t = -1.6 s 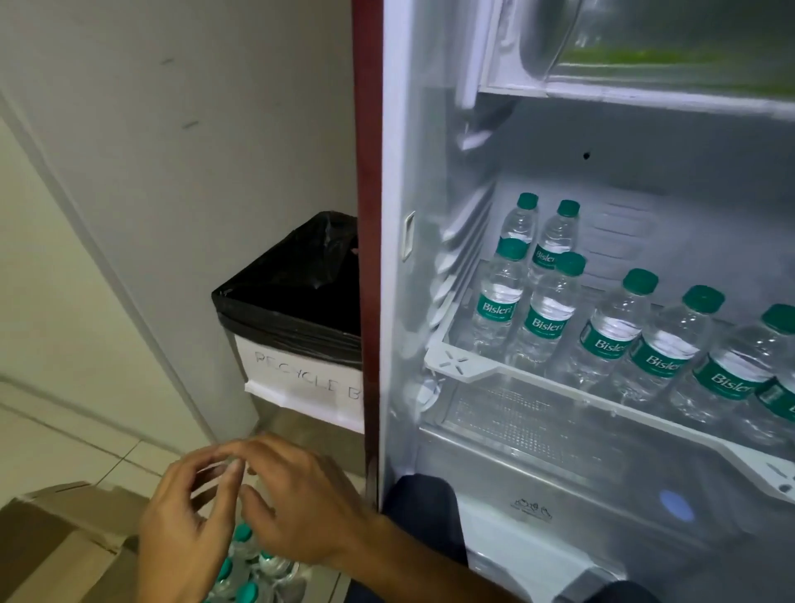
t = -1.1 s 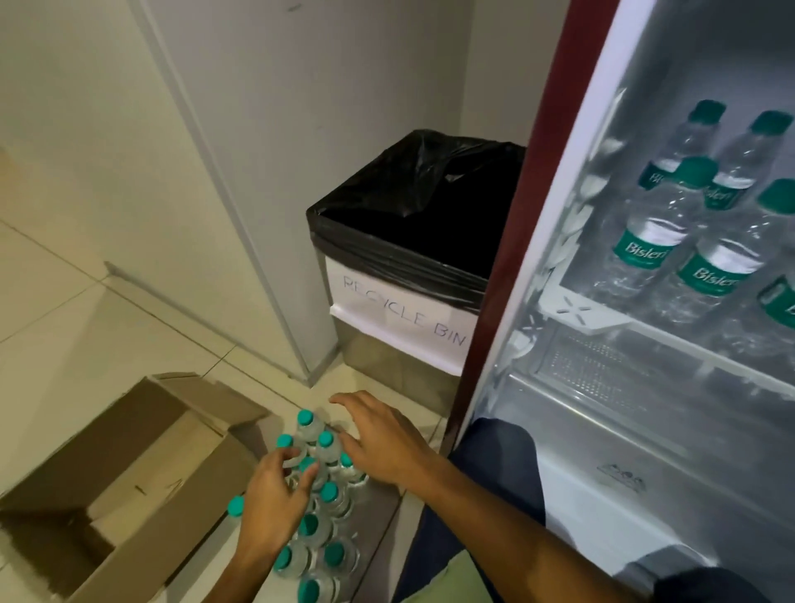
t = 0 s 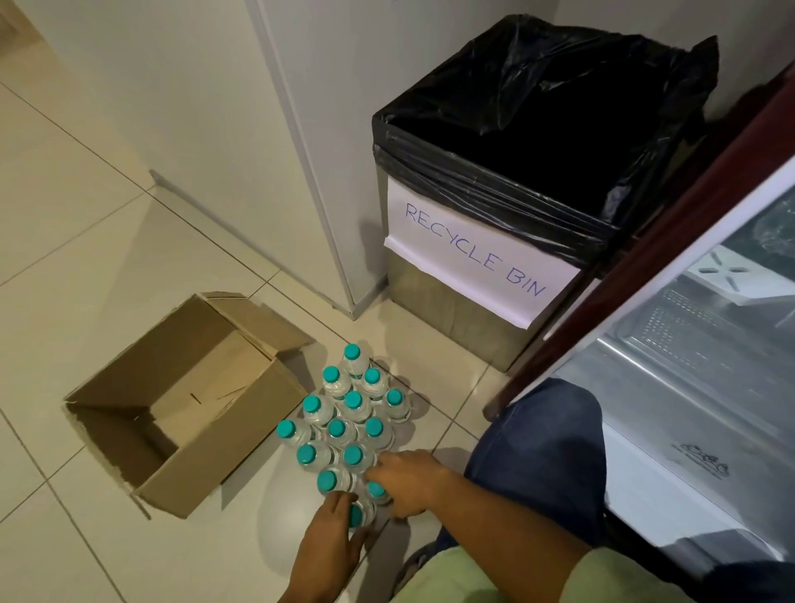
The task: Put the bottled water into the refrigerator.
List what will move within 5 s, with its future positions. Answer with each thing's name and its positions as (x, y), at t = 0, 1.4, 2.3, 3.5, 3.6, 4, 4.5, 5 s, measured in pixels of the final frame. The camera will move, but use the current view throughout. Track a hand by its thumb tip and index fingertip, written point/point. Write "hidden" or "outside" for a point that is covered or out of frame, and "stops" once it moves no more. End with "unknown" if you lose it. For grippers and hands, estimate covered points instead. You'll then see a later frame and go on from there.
small water bottle with green cap: (359, 516) (379, 475) hidden hidden hidden hidden outside outside
small water bottle with green cap: (379, 492) (431, 444) hidden hidden hidden hidden outside outside
left hand: (373, 524)/(362, 492) (392, 477)/(378, 442) outside unknown
right hand: (393, 504)/(373, 475) (422, 425)/(420, 409) outside unknown

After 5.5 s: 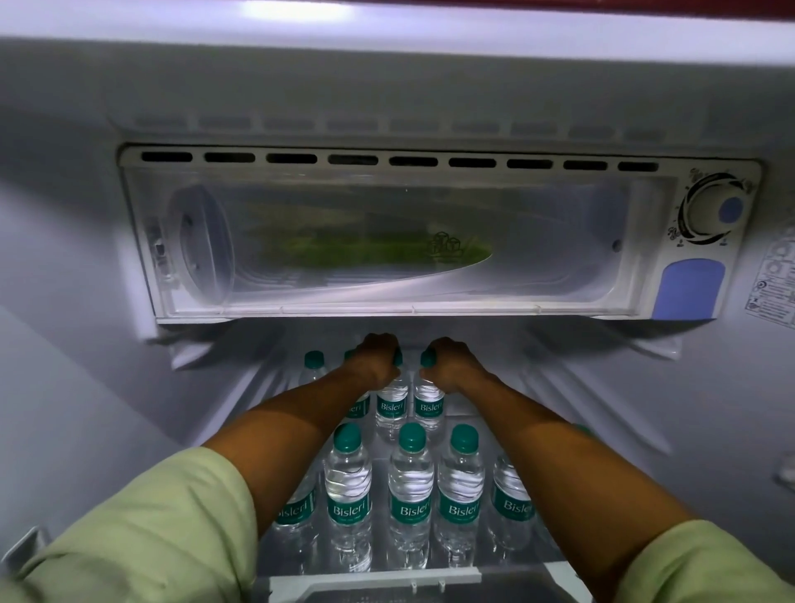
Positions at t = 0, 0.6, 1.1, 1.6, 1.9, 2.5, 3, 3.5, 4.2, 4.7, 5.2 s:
left hand: (396, 368)/(395, 356) (403, 356)/(397, 332) (412, 353)/(398, 333) (330, 454)/(316, 415) (186, 601)/(179, 540) outside outside outside outside outside outside
right hand: (421, 372)/(432, 369) (424, 370)/(434, 337) (418, 349)/(416, 315) (383, 427)/(394, 376) (270, 566)/(272, 505) outside outside outside outside outside outside

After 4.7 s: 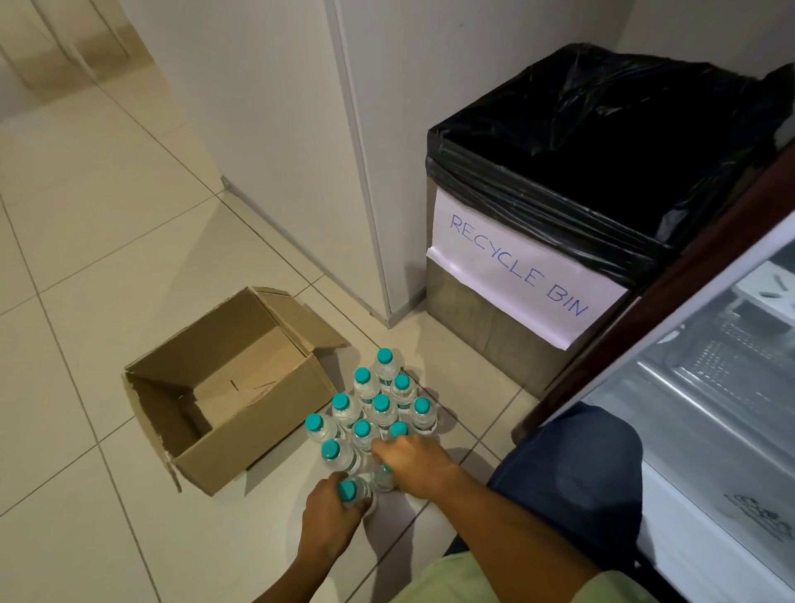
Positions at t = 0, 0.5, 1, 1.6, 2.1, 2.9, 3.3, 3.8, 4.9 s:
small water bottle with green cap: (356, 495) (381, 459) (548, 436) hidden hidden hidden hidden hidden hidden
small water bottle with green cap: (385, 471) (428, 462) (587, 418) hidden hidden hidden hidden hidden hidden
left hand: (368, 496)/(350, 474) (396, 456)/(375, 423) (532, 423)/(505, 361) outside unknown
right hand: (395, 467)/(384, 446) (410, 452)/(409, 416) (569, 394)/(575, 356) outside unknown

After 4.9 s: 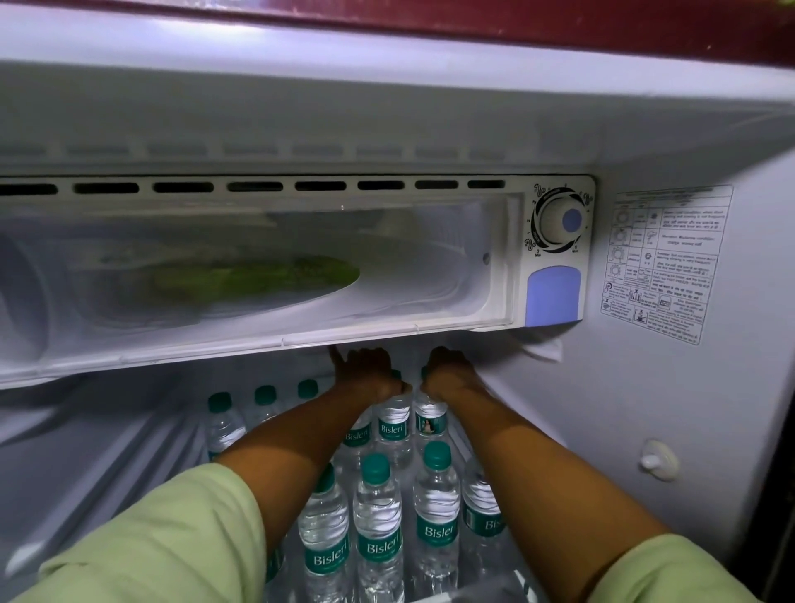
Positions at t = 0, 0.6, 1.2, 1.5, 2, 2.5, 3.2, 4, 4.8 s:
small water bottle with green cap: (394, 420) (376, 431) stops
small water bottle with green cap: (430, 415) (416, 431) stops
left hand: (412, 384)/(378, 372) (398, 365)/(370, 360) (348, 402)/(337, 380) (292, 485)/(280, 454) outside unknown
right hand: (428, 384)/(435, 368) (412, 360)/(424, 338) (375, 397)/(371, 368) (313, 471)/(306, 438) outside unknown

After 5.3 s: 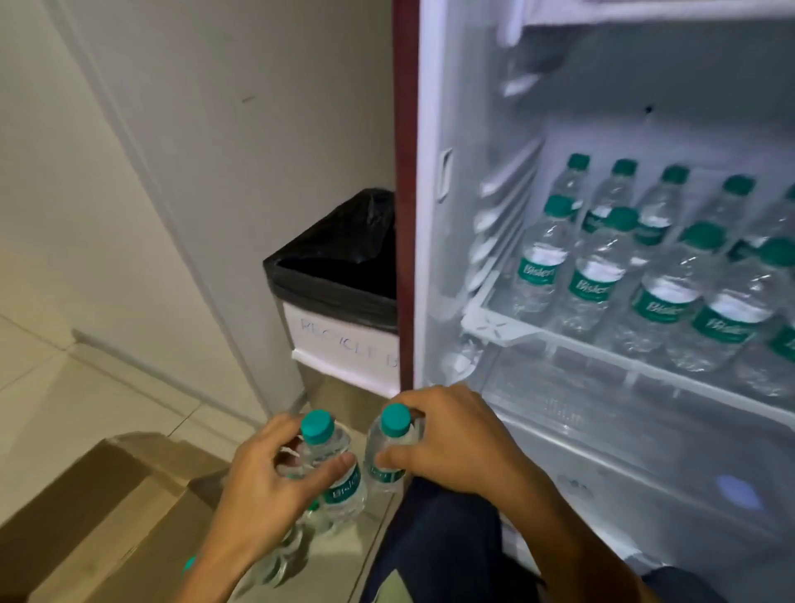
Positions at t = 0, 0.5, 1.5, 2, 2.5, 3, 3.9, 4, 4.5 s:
small water bottle with green cap: (332, 468) (489, 349) (672, 93) (622, 150) (584, 189) (576, 206) (569, 212) (569, 212) hidden
small water bottle with green cap: (390, 448) (574, 319) (736, 125) (667, 171) (628, 198) (609, 208) (614, 202) (614, 202) hidden
left hand: (349, 462)/(334, 423) (499, 378)/(481, 301) (653, 140)/(665, 72) (621, 145)/(621, 117) (585, 183)/(578, 164) (561, 197)/(566, 184) (580, 156)/(590, 123) (596, 135)/(614, 91) (610, 158)/(626, 95)
right hand: (377, 458)/(391, 427) (526, 347)/(554, 271) (686, 159)/(725, 91) (641, 172)/(662, 139) (607, 204)/(627, 163) (596, 218)/(619, 180) (654, 175)/(659, 127) (668, 154)/(668, 111) (679, 144)/(695, 102)

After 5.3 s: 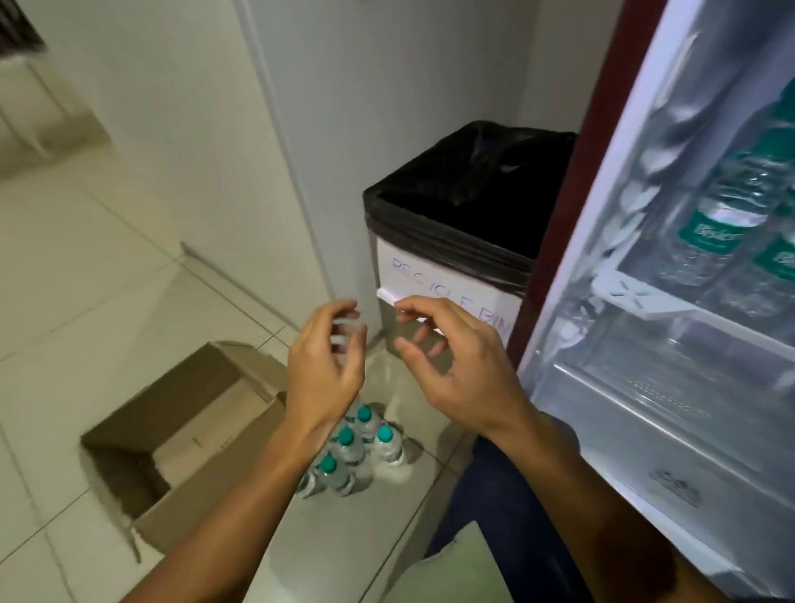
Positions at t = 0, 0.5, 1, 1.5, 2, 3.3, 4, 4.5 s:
small water bottle with green cap: (337, 475) (338, 471) (338, 470) (343, 486) (349, 450) outside hidden outside
small water bottle with green cap: (390, 446) (390, 446) (381, 439) (388, 449) (404, 433) outside hidden outside
left hand: (362, 323)/(355, 299) (354, 451)/(329, 415) (354, 472)/(340, 449) (353, 486)/(334, 465) (362, 447)/(337, 421) outside unknown
right hand: (401, 339)/(400, 303) (380, 411)/(375, 381) (386, 452)/(375, 428) (389, 451)/(389, 427) (403, 428)/(408, 413) outside unknown

